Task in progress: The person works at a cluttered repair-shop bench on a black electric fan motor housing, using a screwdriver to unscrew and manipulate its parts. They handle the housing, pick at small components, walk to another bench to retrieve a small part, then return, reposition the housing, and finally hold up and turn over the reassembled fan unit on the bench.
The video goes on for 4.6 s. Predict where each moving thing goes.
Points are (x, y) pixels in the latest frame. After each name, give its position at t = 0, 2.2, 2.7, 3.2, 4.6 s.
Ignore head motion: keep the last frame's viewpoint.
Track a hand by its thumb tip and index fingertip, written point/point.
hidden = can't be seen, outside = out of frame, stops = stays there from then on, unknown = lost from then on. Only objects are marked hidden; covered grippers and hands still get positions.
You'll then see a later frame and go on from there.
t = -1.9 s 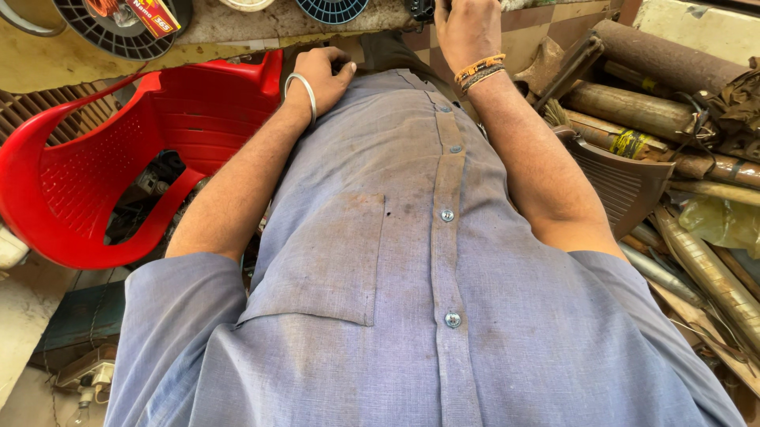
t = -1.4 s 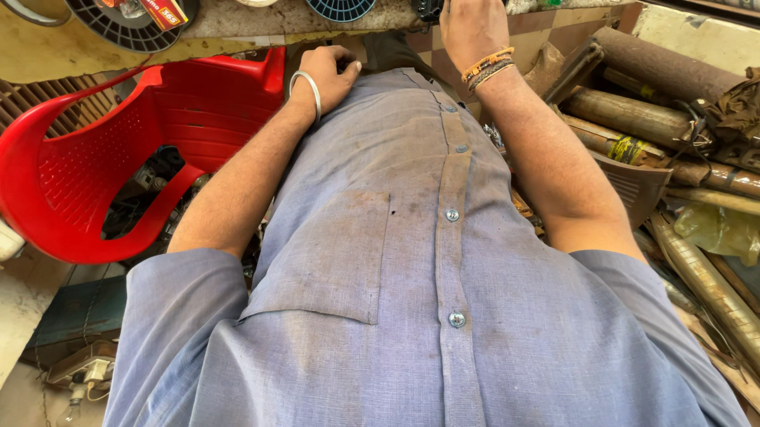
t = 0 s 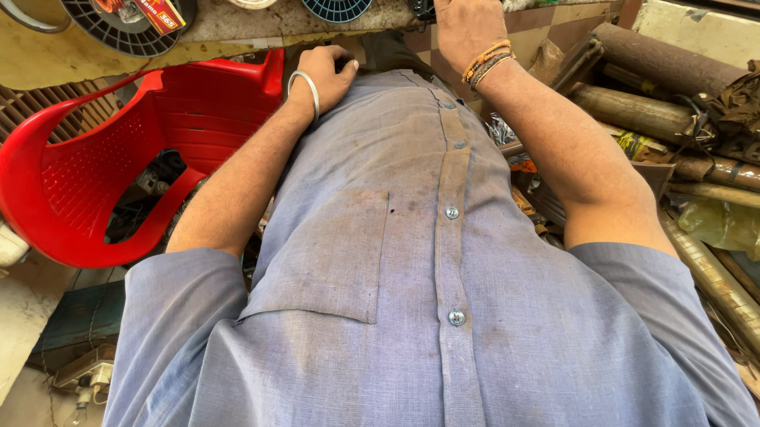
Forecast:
black square motor housing: (423, 8) (446, 6) outside outside outside
left hand: (355, 65)/(351, 61) (407, 31)/(397, 26) outside outside outside
right hand: (448, 12)/outside (472, 41)/(480, 48) (499, 2)/outside (464, 3)/outside outside

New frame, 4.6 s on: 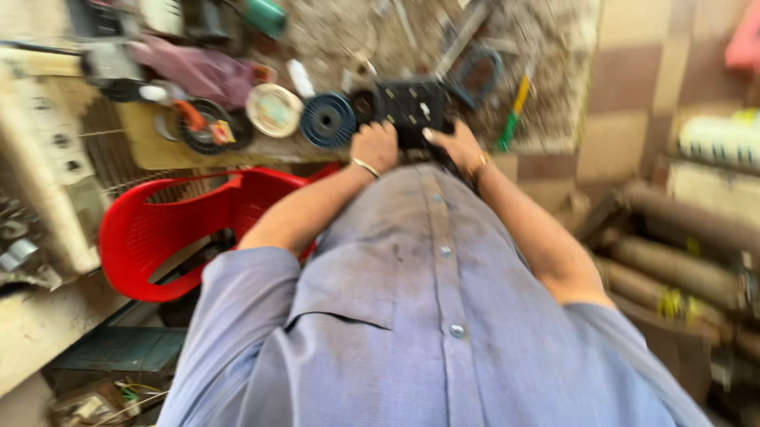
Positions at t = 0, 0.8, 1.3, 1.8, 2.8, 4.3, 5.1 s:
black square motor housing: (411, 109) (398, 118) (408, 117) (430, 120) (429, 121) (433, 117) (436, 119)
left hand: (389, 139)/(383, 131) (377, 145)/(374, 138) (388, 140)/(383, 135) (404, 139)/(395, 138) (408, 151)/(398, 141) (409, 138)/(403, 137) (411, 136)/(409, 142)
right hand: (425, 131)/(436, 116) (408, 133)/(412, 129) (417, 134)/(416, 129) (442, 139)/(444, 132) (440, 141)/(454, 128) stops

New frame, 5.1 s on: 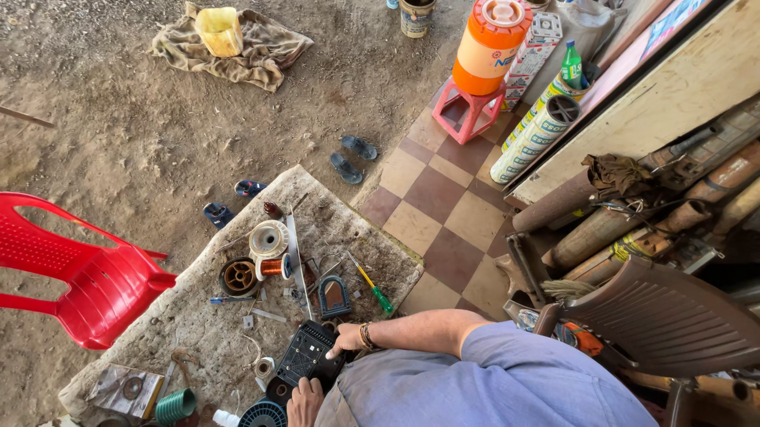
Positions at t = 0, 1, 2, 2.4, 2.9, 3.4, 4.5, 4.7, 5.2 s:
black square motor housing: (310, 356) (309, 358) (294, 367) (291, 372) (278, 386) (271, 400) (265, 404) (263, 405) (265, 396)
left hand: (310, 380)/(312, 385) (321, 391)/(312, 390) (308, 385)/(294, 393) (287, 400)/(293, 406) (300, 406)/(296, 395) outside/(287, 413) (256, 421)/(285, 416) (253, 423)/(284, 420) (251, 412)/(279, 415)
right hand: (322, 362)/(328, 346) (317, 362)/(329, 341) (300, 365)/(293, 347) (292, 366)/(292, 352) (291, 391)/(282, 387) (290, 418)/(287, 416) (280, 424)/(276, 415) (276, 425)/(280, 414) (264, 418)/(279, 410)

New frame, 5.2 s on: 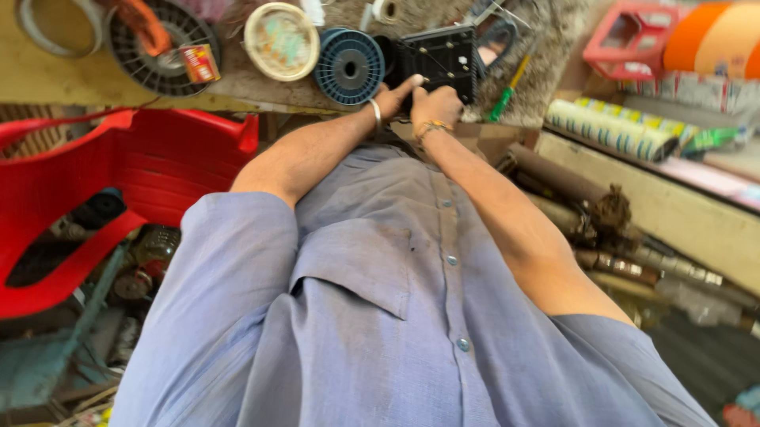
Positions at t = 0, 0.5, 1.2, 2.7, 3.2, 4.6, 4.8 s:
black square motor housing: (437, 66) (435, 64) (430, 69) (436, 80) (434, 83) (386, 58) (365, 48)
left hand: (431, 68)/(395, 85) (425, 65)/(407, 84) (417, 73)/(386, 83) (423, 76)/(383, 79) (416, 70)/(392, 75) (340, 43)/(349, 58) (319, 41)/(335, 55)
right hand: (416, 83)/(433, 95) (420, 95)/(432, 91) (422, 107)/(426, 104) (422, 89)/(426, 100) (441, 102)/(441, 103) (414, 26)/(404, 41) (396, 15)/(385, 31)

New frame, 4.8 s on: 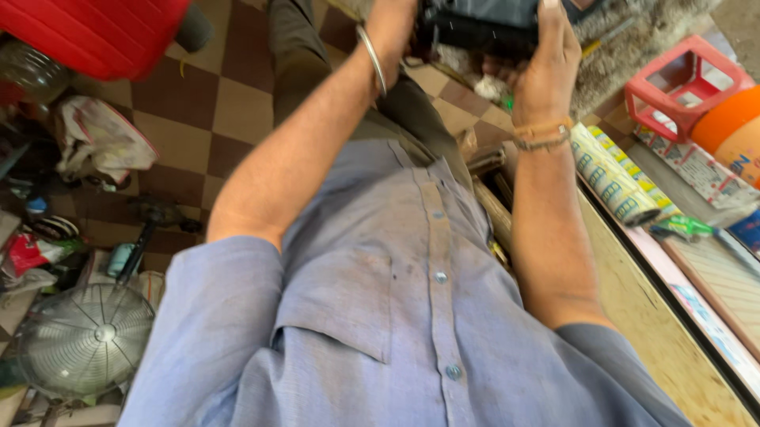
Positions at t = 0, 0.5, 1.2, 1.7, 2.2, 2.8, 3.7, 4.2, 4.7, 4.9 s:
black square motor housing: (481, 20) outside outside outside outside (507, 20) outside outside (459, 17) (471, 18)
left hand: outside/(431, 2) outside outside outside outside/(409, 3) outside/(455, 38) outside outside outside/(374, 1) (406, 34)/(386, 28)
right hand: (555, 3)/(522, 13) outside outside outside (478, 61)/(494, 37) (442, 76)/(448, 74) (415, 27)/(432, 19) (411, 3)/(429, 8) (488, 58)/(481, 68) (507, 104)/(497, 111)

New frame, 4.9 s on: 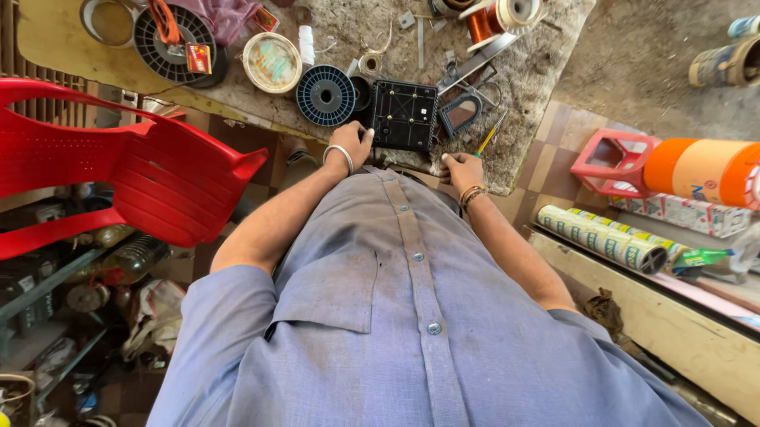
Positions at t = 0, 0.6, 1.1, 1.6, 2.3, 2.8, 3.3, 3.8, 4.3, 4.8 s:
black square motor housing: (404, 115) (418, 120) (422, 118) (441, 111) (415, 88) (410, 93) (411, 92) (403, 87) (371, 91) (369, 103)
blue plastic wire spool: (325, 96) (325, 96) (325, 96) (325, 96) (325, 96) (332, 49) outside stops
small black spool: (360, 93) (360, 93) (360, 93) (360, 93) (360, 93) (360, 93) (360, 93) (354, 46) stops
left hand: (375, 129)/(366, 132) (398, 136)/(394, 132) (400, 133)/(381, 122) (423, 120)/(422, 124) (354, 106)/(356, 119) (321, 47)/(325, 45) (341, 9)/(322, 9) (352, 58)/(332, 27) (337, 71)/(350, 89) (349, 98)/(336, 106)
right hand: (441, 149)/(439, 157) (445, 148)/(439, 148) (433, 137)/(430, 129) (439, 127)/(471, 128) (392, 109)/(447, 87) (387, 108)/(439, 83) (388, 112)/(441, 84) (377, 109)/(439, 80) (343, 113)/(391, 61) (396, 121)/(403, 114)

